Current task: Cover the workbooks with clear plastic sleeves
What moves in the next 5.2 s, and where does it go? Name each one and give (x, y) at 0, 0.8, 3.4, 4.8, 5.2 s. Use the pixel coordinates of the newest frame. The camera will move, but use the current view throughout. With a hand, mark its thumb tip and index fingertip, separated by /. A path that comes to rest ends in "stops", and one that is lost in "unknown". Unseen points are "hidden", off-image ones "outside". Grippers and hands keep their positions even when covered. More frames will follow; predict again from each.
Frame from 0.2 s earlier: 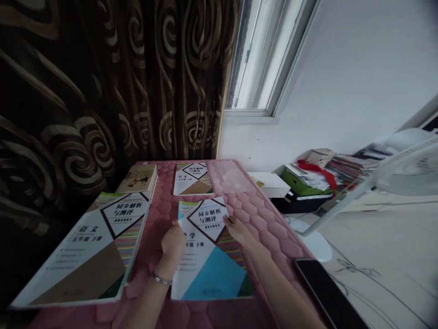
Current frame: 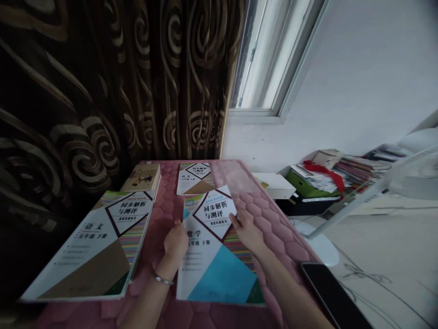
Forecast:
blue and white math workbook: (214, 247) (210, 248) (209, 247) (207, 250) (221, 238)
clear plastic sleeve: (214, 245) (209, 247) (209, 246) (207, 249) (223, 240)
left hand: (179, 229)/(179, 223) (176, 225)/(178, 217) (173, 234)/(177, 228) (193, 242)/(189, 225) (196, 224)/(198, 222)
right hand: (230, 214)/(227, 214) (230, 218)/(225, 223) unknown

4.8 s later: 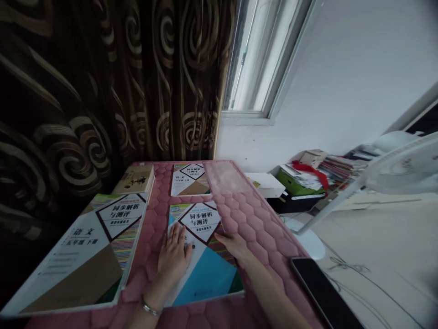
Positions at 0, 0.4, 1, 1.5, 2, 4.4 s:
blue and white math workbook: (202, 251) (216, 239) (209, 240) (209, 249) stops
clear plastic sleeve: (202, 250) (217, 241) (209, 240) (209, 249) (209, 251) (208, 240)
left hand: (188, 244)/(184, 227) (190, 226)/(193, 224) (172, 224)/(172, 218) (191, 235)/(196, 222) (191, 266)/(196, 243) (168, 274)/(171, 255)
right hand: (213, 232)/(211, 235) (215, 203)/(213, 207) (219, 264)/(209, 257) (217, 288)/(208, 268) (220, 287)/(211, 270) (221, 223)/(214, 220)

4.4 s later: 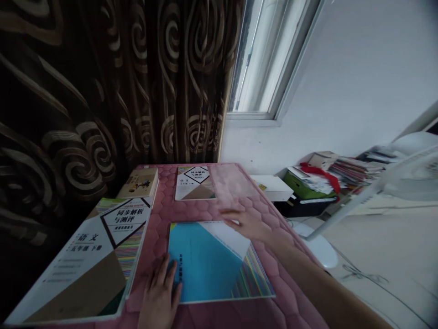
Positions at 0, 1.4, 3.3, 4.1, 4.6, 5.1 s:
clear plastic sleeve: (214, 247) (211, 244) (202, 214) stops
left hand: (173, 282)/(176, 261) (169, 267)/(171, 269) (178, 221)/(173, 211) (177, 225)/(172, 215) (175, 226)/(172, 218) (174, 225)/(170, 218)
right hand: (228, 230)/(219, 227) (260, 268)/(251, 269) (187, 247)/(184, 229) (213, 225)/(212, 215) unknown

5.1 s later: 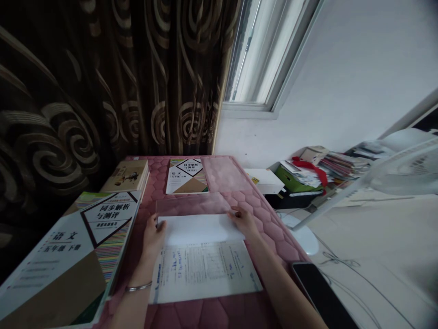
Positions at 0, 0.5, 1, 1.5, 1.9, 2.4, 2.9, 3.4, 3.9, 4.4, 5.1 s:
clear plastic sleeve: (194, 207) (194, 207) (197, 210) (198, 211) (196, 210) (196, 209) (194, 208) (196, 204) (196, 200) stops
right hand: (228, 212)/(230, 209) (230, 211)/(230, 211) (235, 216)/(235, 215) (235, 217)/(238, 225) (233, 218)/(237, 225) (233, 215)/(236, 226) (232, 215)/(233, 224) (233, 215)/(233, 222) (234, 212)/(234, 216) stops

